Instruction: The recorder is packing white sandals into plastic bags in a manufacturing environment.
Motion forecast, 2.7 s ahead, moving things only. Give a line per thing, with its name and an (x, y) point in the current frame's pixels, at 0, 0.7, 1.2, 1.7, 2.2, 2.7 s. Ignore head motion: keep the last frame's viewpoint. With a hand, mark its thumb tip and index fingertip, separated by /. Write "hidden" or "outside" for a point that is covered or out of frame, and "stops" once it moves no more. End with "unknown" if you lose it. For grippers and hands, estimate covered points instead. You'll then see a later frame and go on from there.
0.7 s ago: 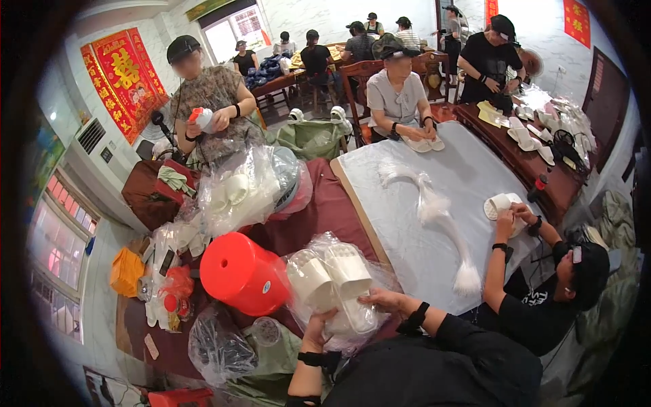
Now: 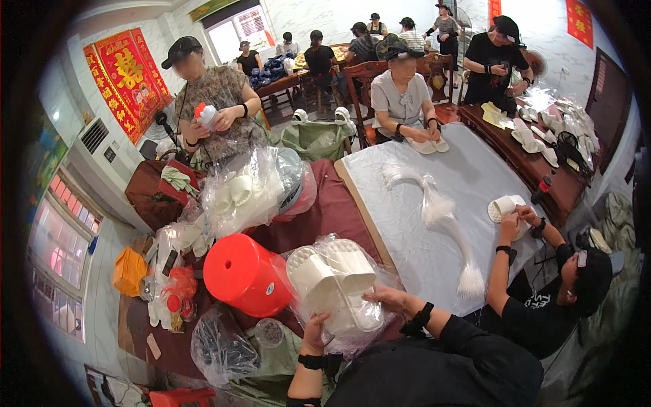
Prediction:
pair of white sandals in clear plastic bag: (335, 283) (333, 288) (344, 281) (351, 282) stops
left hand: (328, 314)/(330, 304) (333, 312)/(338, 306) (331, 303)/(340, 298) (341, 303)/(347, 300) stops

